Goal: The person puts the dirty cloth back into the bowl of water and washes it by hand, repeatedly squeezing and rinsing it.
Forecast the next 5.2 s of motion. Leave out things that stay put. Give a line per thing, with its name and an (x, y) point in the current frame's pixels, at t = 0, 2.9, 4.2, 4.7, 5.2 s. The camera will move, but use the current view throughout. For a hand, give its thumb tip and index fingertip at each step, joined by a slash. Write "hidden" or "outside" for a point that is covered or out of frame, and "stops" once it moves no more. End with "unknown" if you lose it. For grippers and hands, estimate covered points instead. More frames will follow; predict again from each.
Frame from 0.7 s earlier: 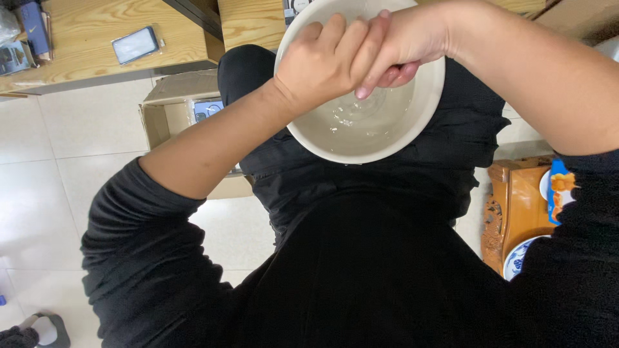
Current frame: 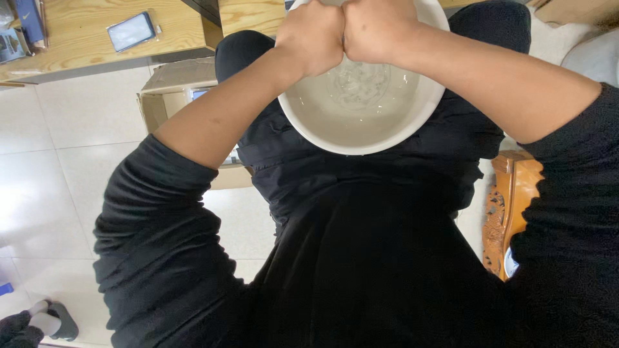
grey cloth: hidden (352, 30) outside outside outside
left hand: (324, 50)/(329, 51) (347, 51)/(349, 36) outside outside outside
right hand: (360, 44)/(356, 45) (373, 32)/(369, 24) unknown

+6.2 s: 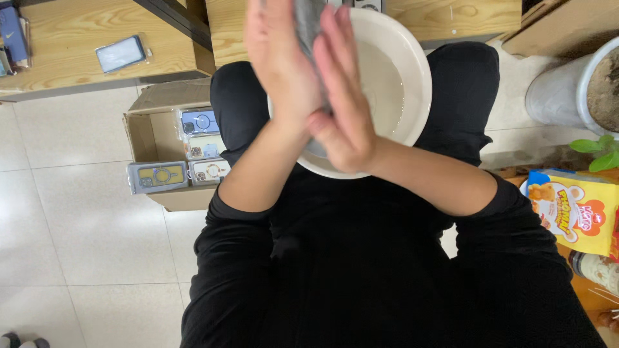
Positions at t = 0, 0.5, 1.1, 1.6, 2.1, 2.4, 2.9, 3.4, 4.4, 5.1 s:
white plastic basin: (356, 93) (350, 98) (353, 89) (447, 68) (538, 47) (537, 73) (492, 98) (493, 86) (502, 74) (502, 74)
grey cloth: (311, 43) (203, 120) (186, 134) (187, 106) (270, 25) (307, 34) (310, 42) (324, 40) (342, 0) (360, 14)
left hand: outside (159, 104)/(174, 92) (130, 126)/(157, 109) (123, 87)/(154, 78) outside (301, 21)/(291, 17) (301, 36)/(287, 30) (321, 41)/(308, 31) outside (455, 133)/(444, 123)
right hand: (314, 121)/(321, 45) (370, 51)/(383, 51) (396, 53)/(386, 32) unknown

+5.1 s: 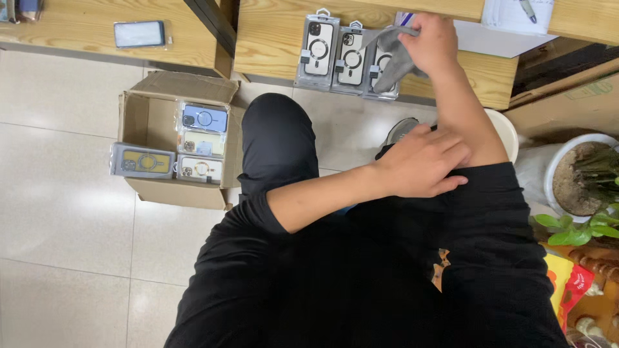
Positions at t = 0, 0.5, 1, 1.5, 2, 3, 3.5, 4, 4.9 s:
grey cloth: (392, 56) (400, 85) (403, 53) (387, 47) (371, 43) (383, 38) (390, 36) (397, 24) (398, 82)
left hand: (464, 182)/(456, 171) (388, 84)/(413, 36) (404, 49)/(408, 40) (389, 29)/(389, 20) (367, 32)/(363, 24) unknown
right hand: (393, 34)/(406, 33) (394, 68)/(408, 62) (327, 127)/(345, 132) (409, 46)/(405, 25) (394, 53)/(398, 53) unknown

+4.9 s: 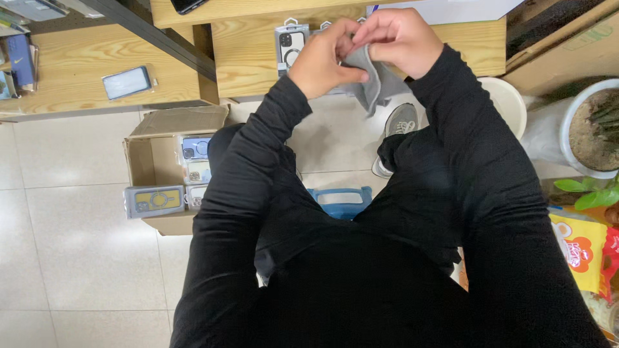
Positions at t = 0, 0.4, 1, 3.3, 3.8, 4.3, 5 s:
grey cloth: (368, 79) (341, 49) (340, 58) hidden (361, 32) (359, 26) (351, 52)
left hand: (365, 83)/(363, 39) (341, 42)/(331, 41) (315, 42)/(314, 28) unknown
right hand: (371, 56)/(358, 46) (344, 87)/(353, 30) (372, 34)/(397, 37) unknown

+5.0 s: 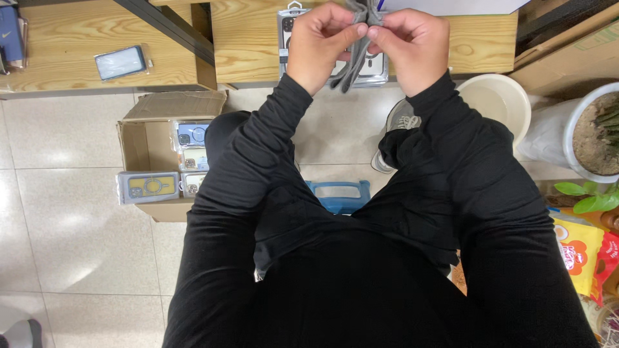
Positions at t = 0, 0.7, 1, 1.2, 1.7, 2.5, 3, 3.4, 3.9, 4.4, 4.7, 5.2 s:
grey cloth: (358, 43) (359, 44) (361, 30) (342, 48) (337, 60) outside outside outside outside outside outside outside
left hand: (364, 31)/(357, 29) (368, 49)/(370, 35) (356, 41)/(356, 32) (344, 32)/(340, 25) (315, 54)/(324, 46) outside outside unknown
right hand: (367, 34)/(375, 33) (367, 36)/(381, 41) (367, 47)/(365, 35) (380, 40)/(384, 18) (357, 74)/(369, 50) outside outside unknown

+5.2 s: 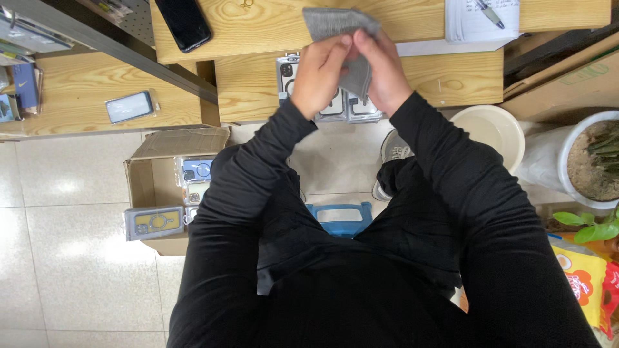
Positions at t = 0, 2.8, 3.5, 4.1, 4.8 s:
grey cloth: (346, 43) hidden (401, 52) (357, 75) (339, 118)
packaged clear phone case with ring: (364, 99) (407, 63) (349, 81) (355, 123) (295, 67)
left hand: (349, 43)/(364, 52) (377, 115)/(375, 62) (300, 72)/(364, 57) (343, 101)/(378, 98) (243, 54)/(295, 27)
right hand: (354, 41)/(350, 40) (461, 22)/(461, 33) (431, 27)/(417, 32) (349, 128)/(351, 59) (363, 135)/(324, 113)

